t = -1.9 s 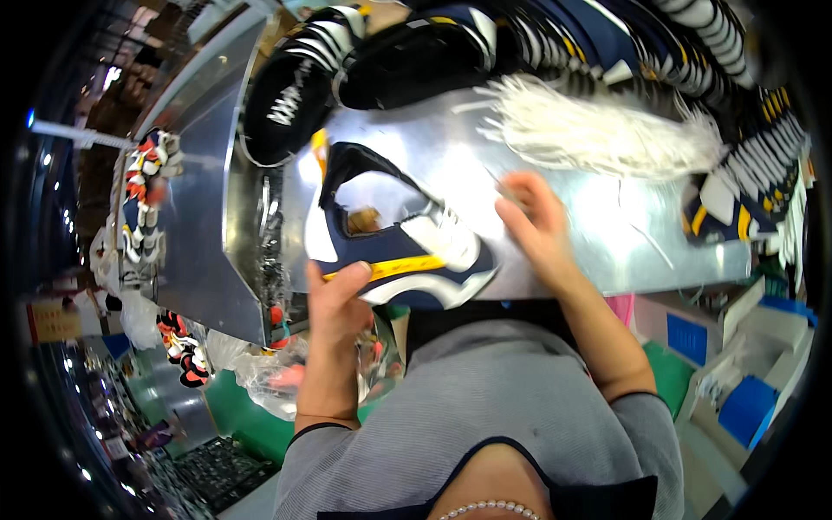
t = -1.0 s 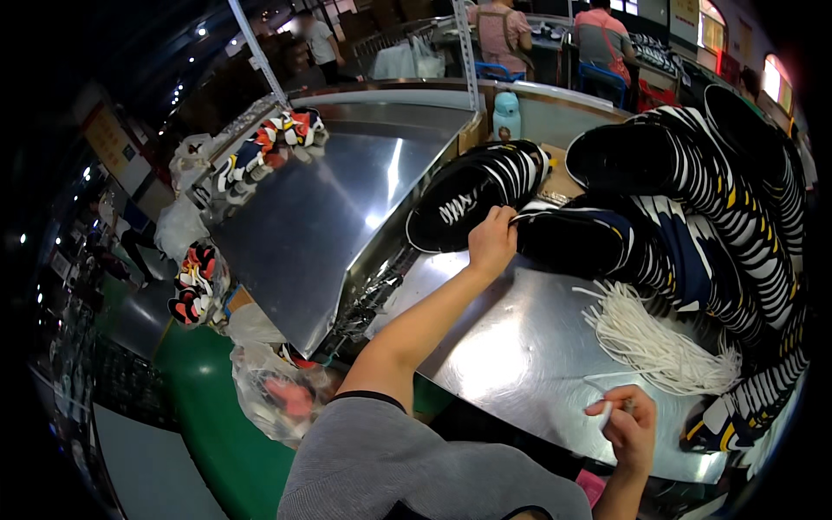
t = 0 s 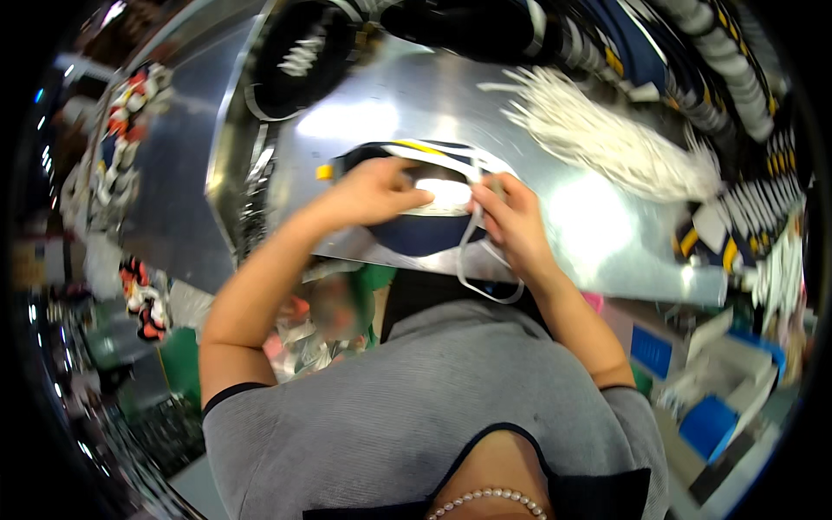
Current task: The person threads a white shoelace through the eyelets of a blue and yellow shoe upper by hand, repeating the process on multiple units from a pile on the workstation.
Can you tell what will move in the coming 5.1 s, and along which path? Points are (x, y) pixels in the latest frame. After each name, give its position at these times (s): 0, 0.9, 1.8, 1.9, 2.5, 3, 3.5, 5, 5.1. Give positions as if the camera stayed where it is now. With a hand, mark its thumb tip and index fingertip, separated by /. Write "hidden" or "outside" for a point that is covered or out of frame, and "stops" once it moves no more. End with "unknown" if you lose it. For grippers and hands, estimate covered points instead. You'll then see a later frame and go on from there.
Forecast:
blue and yellow shoe upper: (429, 198) (485, 184) (472, 197) (475, 194) (474, 193) (476, 108) (503, 204) (496, 190) (512, 198)
lacing awl: (499, 192) (538, 221) (589, 208) (594, 206) (569, 227) (563, 341) (574, 195) (621, 263) (643, 220)
white shoelace: (468, 247) (535, 265) (521, 278) (514, 277) (514, 241) (533, 209) (565, 228) (543, 239) (549, 259)
left hand: (424, 200)/(417, 181) (508, 191)/(507, 206) (484, 205)/(491, 224) (493, 213)/(498, 218) (474, 228)/(468, 209) (477, 121)/(464, 106) (497, 228)/(500, 211) (480, 231)/(501, 222) (499, 248)/(521, 240)
right hand: (475, 188)/(476, 189) (517, 220)/(519, 220) (586, 213)/(585, 206) (558, 202)/(569, 186) (538, 219)/(537, 221) (547, 345)/(553, 341) (548, 188)/(549, 183) (600, 259)/(602, 253) (620, 214)/(623, 211)

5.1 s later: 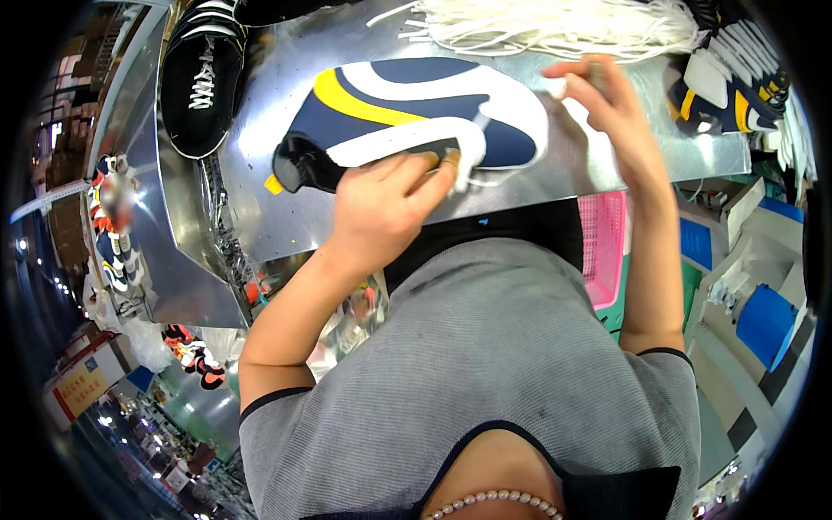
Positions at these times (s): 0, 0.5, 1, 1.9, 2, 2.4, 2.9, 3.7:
blue and yellow shoe upper: (413, 123) (402, 126) (418, 130) (453, 109) (456, 108) (439, 130) (442, 119) (434, 130)
lacing awl: (597, 78) (532, 97) (534, 102) (544, 94) (514, 85) (512, 86) (528, 125) hidden
white shoelace: (465, 175) (456, 211) (466, 191) (491, 105) (490, 109) (478, 118) (486, 130) (473, 150)
left hand: (431, 183)/(448, 163) (454, 155)/(450, 166) (431, 137)/(431, 134) (466, 77)/(462, 69) (477, 81)/(474, 73) (453, 76)/(461, 116) (466, 114)/(450, 101) (435, 128)/(439, 139)
right hand: (562, 82)/(568, 77) (484, 118)/(511, 85) (493, 107)/(515, 92) (500, 102)/(496, 81) (480, 95)/(476, 76) (478, 102)/(488, 77) (496, 120)/(507, 110) (508, 84)/(509, 77)

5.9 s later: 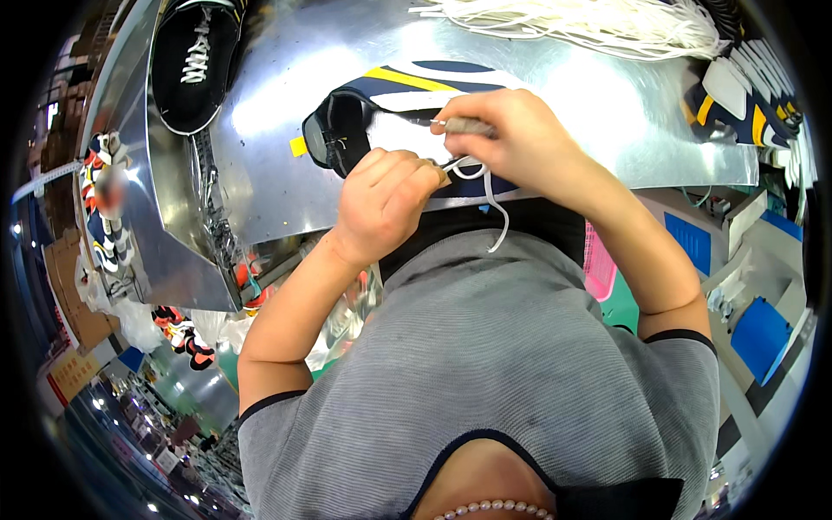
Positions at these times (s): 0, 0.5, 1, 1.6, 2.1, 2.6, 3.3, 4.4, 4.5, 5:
blue and yellow shoe upper: (410, 123) (418, 126) (411, 138) (415, 115) (422, 127) (416, 124) (429, 88) (429, 94) (428, 98) (436, 91)
lacing awl: (462, 126) (477, 115) (465, 77) (469, 101) (472, 123) hidden hidden (501, 52) (500, 54) (515, 138)
white shoelace: (481, 175) (481, 171) (468, 142) (473, 171) (473, 152) (464, 143) (465, 93) (475, 83) (475, 86) (483, 83)
left hand: (439, 177)/(436, 174) (448, 183)/(439, 173) (438, 117)/(401, 100) (437, 132)/(427, 111) (429, 127)/(408, 105) (422, 131)/(402, 94) (435, 116)/(427, 99) (450, 124)/(444, 95) (468, 129)/(448, 103) (469, 123)/(440, 111)
right hand: (455, 136)/(440, 124) (451, 128)/(443, 115) (428, 100)/(431, 95) (437, 122)/(456, 107) (465, 124)/(482, 112) (474, 118)/(486, 99) (492, 218)/(508, 201) (473, 61)/(473, 39) (471, 60)/(473, 40) (501, 137)/(511, 128)

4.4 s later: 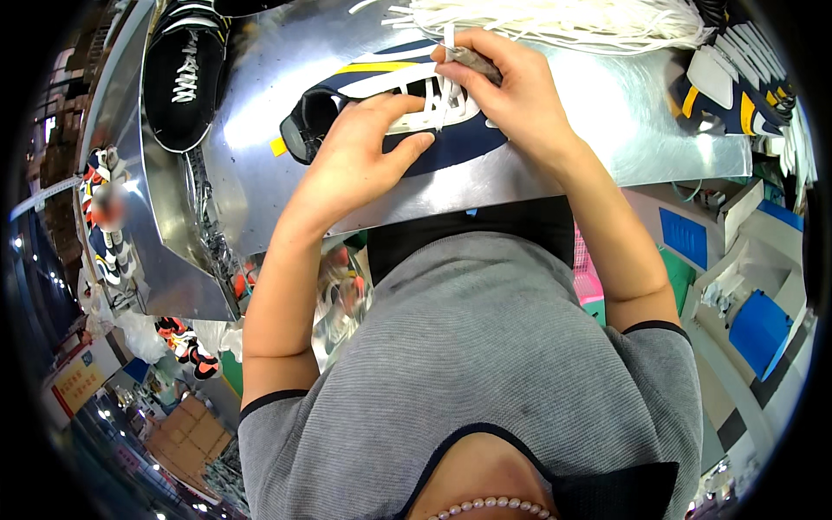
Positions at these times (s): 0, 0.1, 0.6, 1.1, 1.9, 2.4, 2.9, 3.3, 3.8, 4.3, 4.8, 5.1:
blue and yellow shoe upper: (403, 107) (402, 111) (410, 103) (402, 107) (394, 116) (403, 145) (403, 144) (399, 139) (405, 137) (409, 150) (406, 160) (416, 139)
lacing awl: (471, 60) (470, 62) (489, 145) (473, 131) (445, 108) (468, 86) (457, 75) (476, 111) (481, 104) (486, 99) (450, 155) (455, 268)
white shoelace: (446, 94) (447, 96) (457, 92) (440, 105) (430, 145) (439, 145) (438, 139) (443, 146) (428, 152) (437, 155) (424, 161) (440, 124)
left hand: (424, 135)/(419, 107) (442, 139)/(423, 114) (444, 132)/(415, 122) (438, 141)/(426, 137) (423, 162)/(421, 155) (415, 130)/(369, 89) (399, 107)/(389, 90) (428, 126)/(392, 92) (416, 134)/(400, 97) (426, 145)/(392, 84) (425, 147)/(406, 99) (393, 102)/(401, 83)
right hand: (442, 71)/(442, 50) (441, 70)/(443, 50) (474, 145)/(485, 135) (447, 134)/(466, 123) (431, 122)/(426, 104) (432, 109)/(428, 103) (423, 93)/(427, 98) (460, 114)/(469, 110) (423, 127)/(420, 107) (460, 98)/(463, 87) (448, 142)/(426, 122) (430, 233)/(410, 226)

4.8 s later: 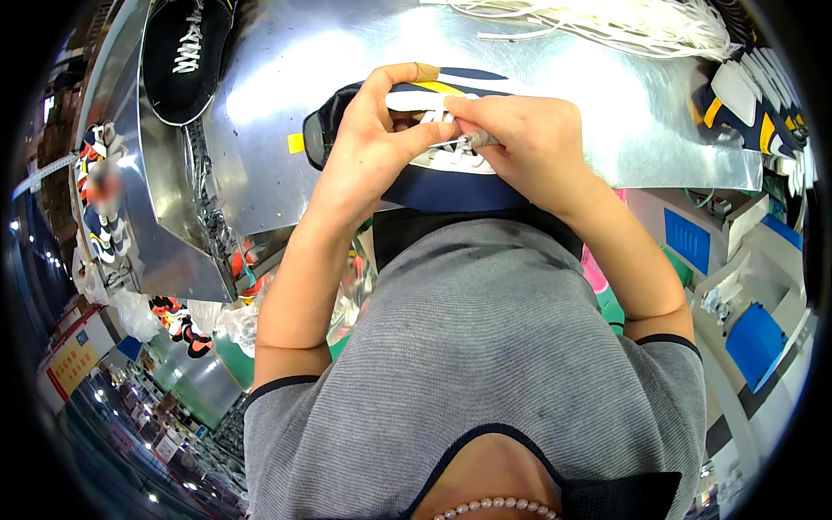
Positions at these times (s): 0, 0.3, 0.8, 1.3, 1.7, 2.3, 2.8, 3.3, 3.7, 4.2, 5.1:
blue and yellow shoe upper: (429, 140) (440, 120) (436, 119) (436, 116) (447, 108) (438, 100) (430, 107) (425, 97) (433, 105) (454, 148) (452, 143)
lacing awl: (476, 139) (483, 261) (494, 120) (498, 98) (484, 269) (493, 144) (496, 136) (478, 138) hidden hidden (547, 80)
white shoelace: (449, 143) (467, 106) (460, 112) (459, 111) (456, 101) (461, 103) (450, 107) (453, 91) (462, 102) (482, 153) (485, 144)
left hand: (452, 129)/(432, 76) (420, 78)/(427, 59) (430, 77)/(428, 55) (428, 77)/(427, 54) (430, 66)/(433, 48) (429, 144)/(419, 114) (440, 143)/(418, 124) (449, 156)/(436, 133) (445, 174)/(436, 151) (422, 151)/(443, 158) (343, 205)/(306, 180)
right hand: (474, 125)/(454, 102) (457, 222)/(440, 214) (504, 104)/(466, 73) (476, 99)/(473, 74) (453, 208)/(427, 193) (452, 145)/(462, 140) (463, 140)/(482, 110) (455, 139)/(470, 138) (458, 148)/(471, 130) (592, 111)/(590, 100) (548, 84)/(541, 84)

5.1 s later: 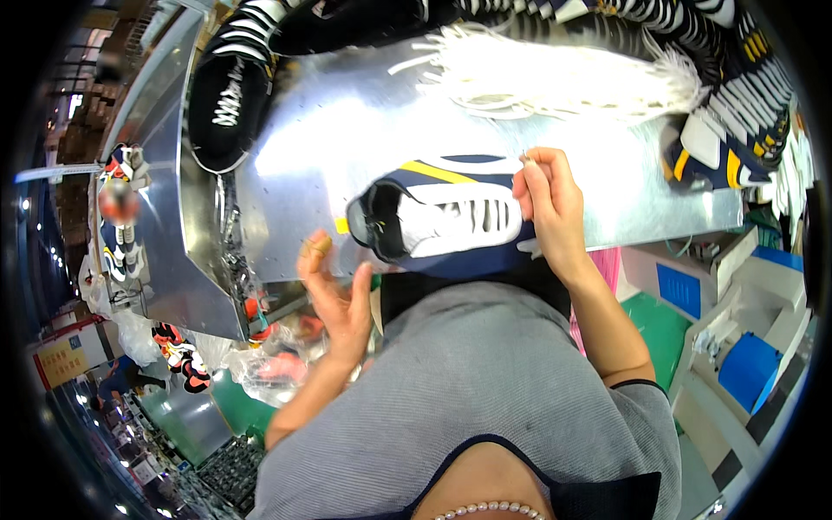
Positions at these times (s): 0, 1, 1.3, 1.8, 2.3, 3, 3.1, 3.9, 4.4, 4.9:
blue and yellow shoe upper: (449, 216) (227, 96) stops
blue and yellow shoe upper: (348, 23) (348, 23) (348, 23) (348, 23) (341, 14) (316, 73) (317, 71) (405, 199) (399, 186) (410, 157)
lacing awl: (525, 161) hidden hidden hidden (497, 114) (440, 32) outside (512, 200) (499, 169) (482, 187)
white shoelace: (474, 217) (220, 92) (231, 87) stops
white shoelace: hidden hidden hidden hidden hidden (414, 33) outside (481, 204) (472, 184) (442, 206)
left hand: (358, 262)/(329, 238) (245, 74)/(230, 66) unknown
right hand: (526, 165)/(521, 165) (621, 107)/(601, 84) unknown

